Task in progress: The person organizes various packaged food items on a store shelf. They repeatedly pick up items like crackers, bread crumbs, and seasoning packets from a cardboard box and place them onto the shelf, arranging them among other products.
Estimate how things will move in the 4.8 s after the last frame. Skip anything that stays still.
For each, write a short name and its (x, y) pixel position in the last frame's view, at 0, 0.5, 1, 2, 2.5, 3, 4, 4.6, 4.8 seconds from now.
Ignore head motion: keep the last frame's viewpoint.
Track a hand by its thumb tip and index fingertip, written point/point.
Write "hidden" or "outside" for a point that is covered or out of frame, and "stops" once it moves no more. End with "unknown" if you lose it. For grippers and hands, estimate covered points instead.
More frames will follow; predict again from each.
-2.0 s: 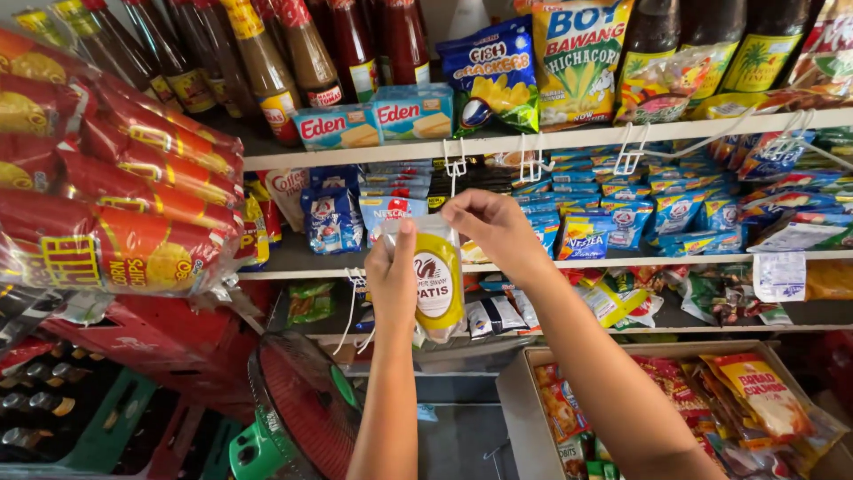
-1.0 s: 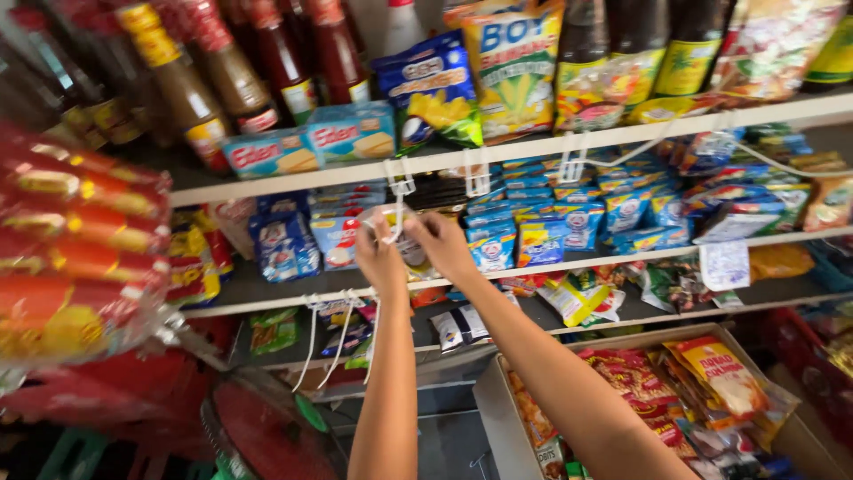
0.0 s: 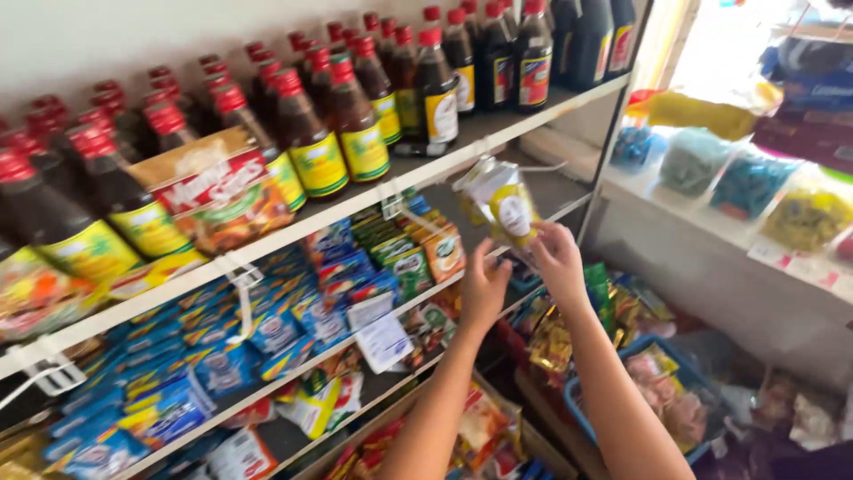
yellow Patis fish sauce pouch: (508, 208) (543, 207) (592, 215) outside outside outside outside outside outside
left hand: (510, 265)/(495, 245) (547, 228)/(521, 221) (600, 232)/(568, 218) outside outside outside outside (289, 438)/(290, 415) (424, 392)/(425, 374)
right hand: (529, 238)/(530, 228) (550, 199)/(543, 201) (599, 204)/(588, 209) outside outside outside outside (304, 443)/(300, 427) (433, 390)/(426, 375)

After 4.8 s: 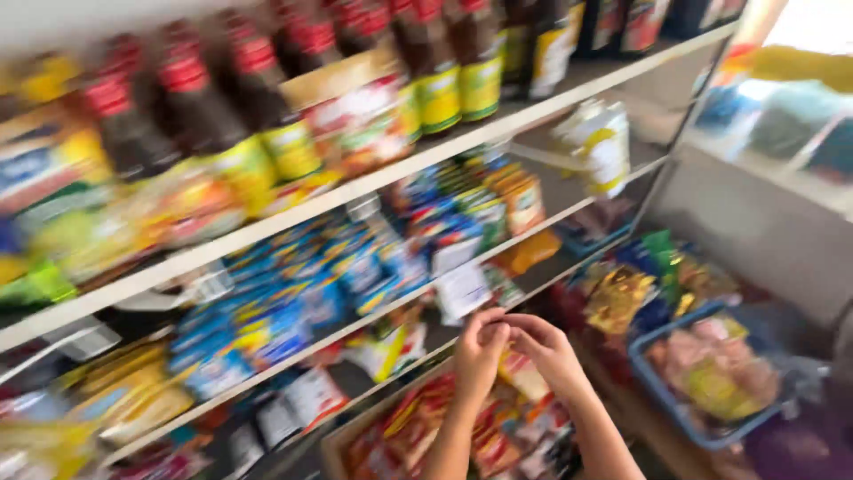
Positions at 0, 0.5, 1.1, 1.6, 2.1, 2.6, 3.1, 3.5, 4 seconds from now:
yellow Patis fish sauce pouch: (604, 151) (604, 151) (635, 152) (707, 156) (579, 257) (204, 460) outside outside outside
left hand: (504, 328)/(503, 313) (602, 208)/(586, 196) (650, 184)/(623, 167) (729, 188)/(695, 165) (591, 285)/(568, 260) outside/(146, 476) outside outside outside
right hand: (514, 325)/(504, 313) (630, 209)/(625, 194) (649, 157)/(642, 152) (717, 160)/(708, 152) (603, 272)/(594, 252) (263, 468)/(245, 409) outside outside outside

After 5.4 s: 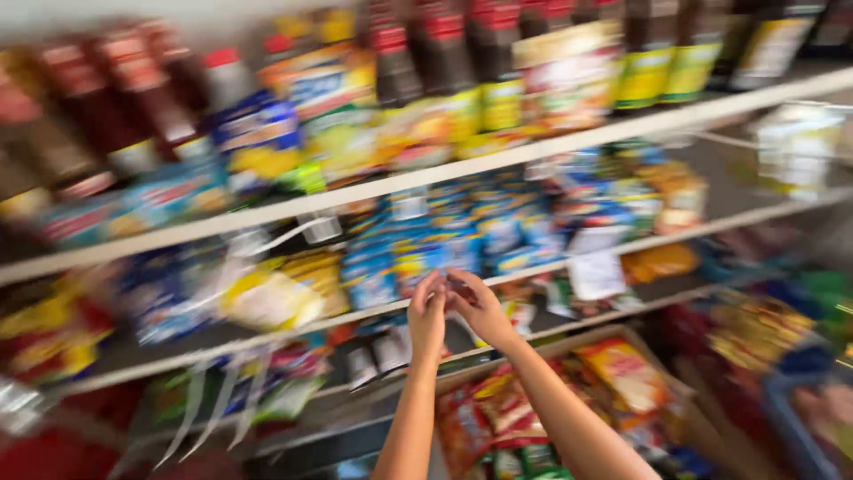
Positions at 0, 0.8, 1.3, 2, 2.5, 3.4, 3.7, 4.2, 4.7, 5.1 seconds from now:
yellow Patis fish sauce pouch: (804, 149) (768, 166) (820, 168) outside (649, 235) outside outside (119, 376) (197, 331) (238, 344)
left hand: (441, 285)/(437, 271) (743, 193)/(720, 183) (820, 197)/(784, 194) outside (634, 258)/(617, 243) (188, 371)/(200, 351) (189, 367)/(204, 349) (240, 310)/(248, 314) (300, 319)/(315, 327) (466, 295)/(464, 287)
right hand: (450, 297)/(447, 271) (790, 189)/(799, 168) (822, 195)/(812, 189) outside (651, 261)/(651, 240) (208, 387)/(194, 326) (215, 381)/(202, 322) (253, 332)/(242, 281) (308, 316)/(286, 287) (478, 290)/(470, 281)

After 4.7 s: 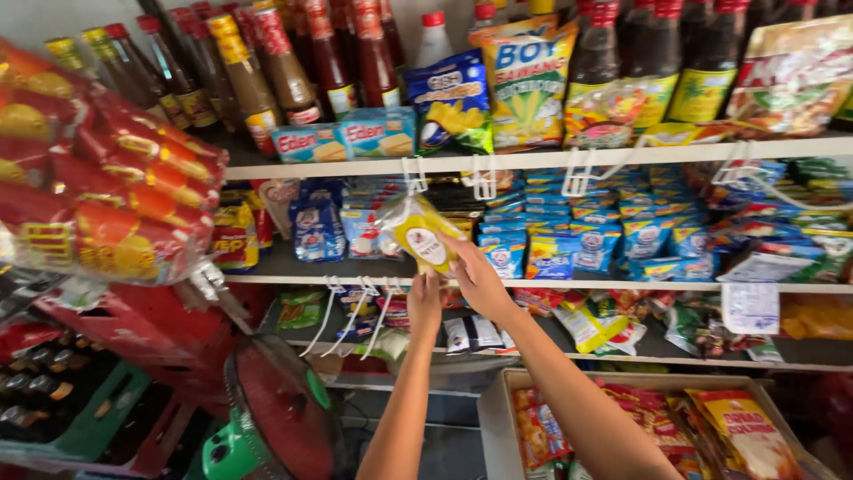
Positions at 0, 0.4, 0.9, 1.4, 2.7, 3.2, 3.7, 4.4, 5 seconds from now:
yellow Patis fish sauce pouch: (422, 239) (462, 256) (462, 256) (462, 256) (462, 256) (462, 256) (462, 256) hidden hidden
yellow Patis fish sauce pouch: outside outside outside outside outside outside (606, 265) (406, 298) (407, 303)
left hand: (432, 271)/(441, 283) (601, 288)/(598, 281) outside outside outside outside (597, 272)/(583, 251) (397, 295)/(399, 283) (398, 293)/(400, 280)
right hand: (452, 266)/(440, 236) (619, 286)/(611, 275) outside outside outside outside (619, 271)/(617, 256) (424, 306)/(423, 261) (421, 298)/(417, 245)

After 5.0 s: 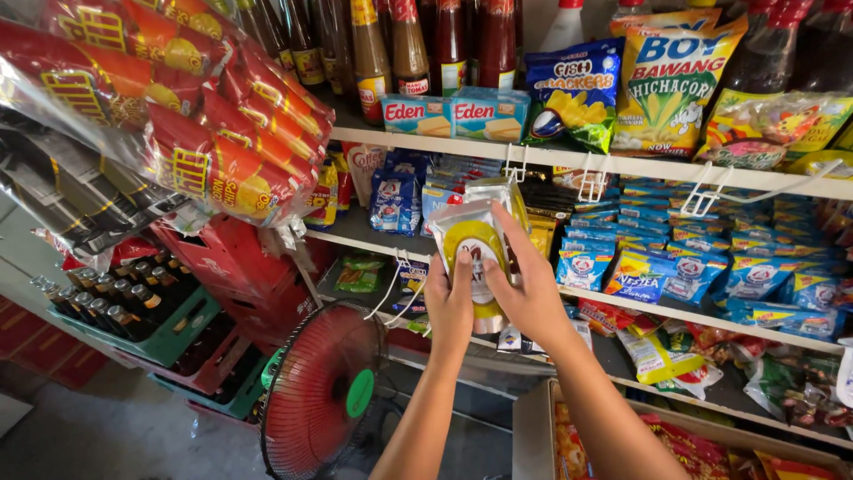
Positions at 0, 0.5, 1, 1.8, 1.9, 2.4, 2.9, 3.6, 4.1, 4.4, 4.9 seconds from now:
yellow Patis fish sauce pouch: (473, 263) (477, 275) (491, 254) (491, 242) (491, 242) (491, 242) (491, 242) (491, 242) (491, 242) (491, 242) hidden
yellow Patis fish sauce pouch: outside outside outside outside outside outside outside outside outside (755, 295) (466, 281)
left hand: (463, 256)/(466, 245) (465, 261)/(473, 251) (485, 253)/(487, 265) (713, 366)/(709, 361) (784, 390)/(780, 385) outside outside outside outside (771, 322)/(737, 305) (462, 286)/(459, 281)
right hand: (488, 261)/(498, 207) (488, 242)/(497, 205) (506, 249)/(513, 215) (726, 370)/(722, 359) (804, 392)/(796, 380) outside outside outside outside (770, 335)/(762, 304) (495, 315)/(490, 263)

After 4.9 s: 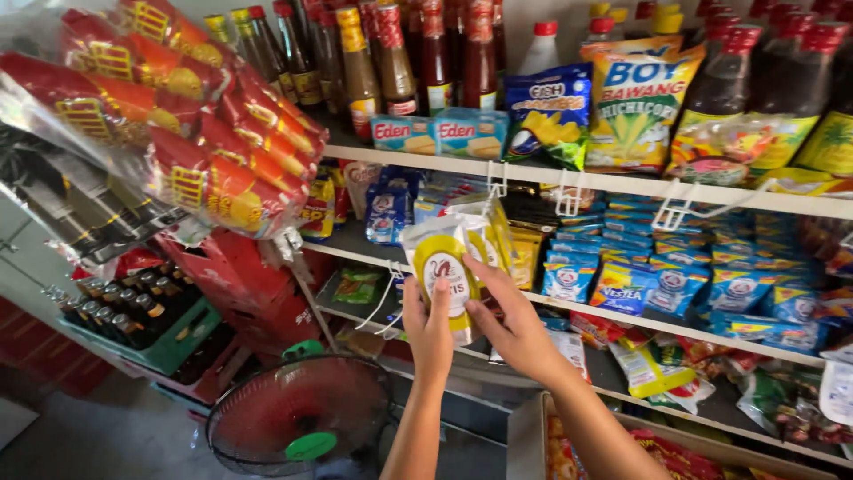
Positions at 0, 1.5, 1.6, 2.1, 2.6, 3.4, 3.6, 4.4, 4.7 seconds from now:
yellow Patis fish sauce pouch: (443, 276) (480, 252) (480, 252) (480, 252) hidden hidden hidden hidden hidden
white wire hanging hook: (761, 269) (761, 269) (761, 269) (761, 269) (761, 269) outside outside outside outside
left hand: (440, 281)/(440, 277) (559, 339)/(562, 348) (602, 347)/(606, 353) outside outside outside outside outside outside
right hand: (468, 307)/(464, 259) (583, 345)/(575, 334) (628, 361)/(619, 349) outside outside outside outside outside outside

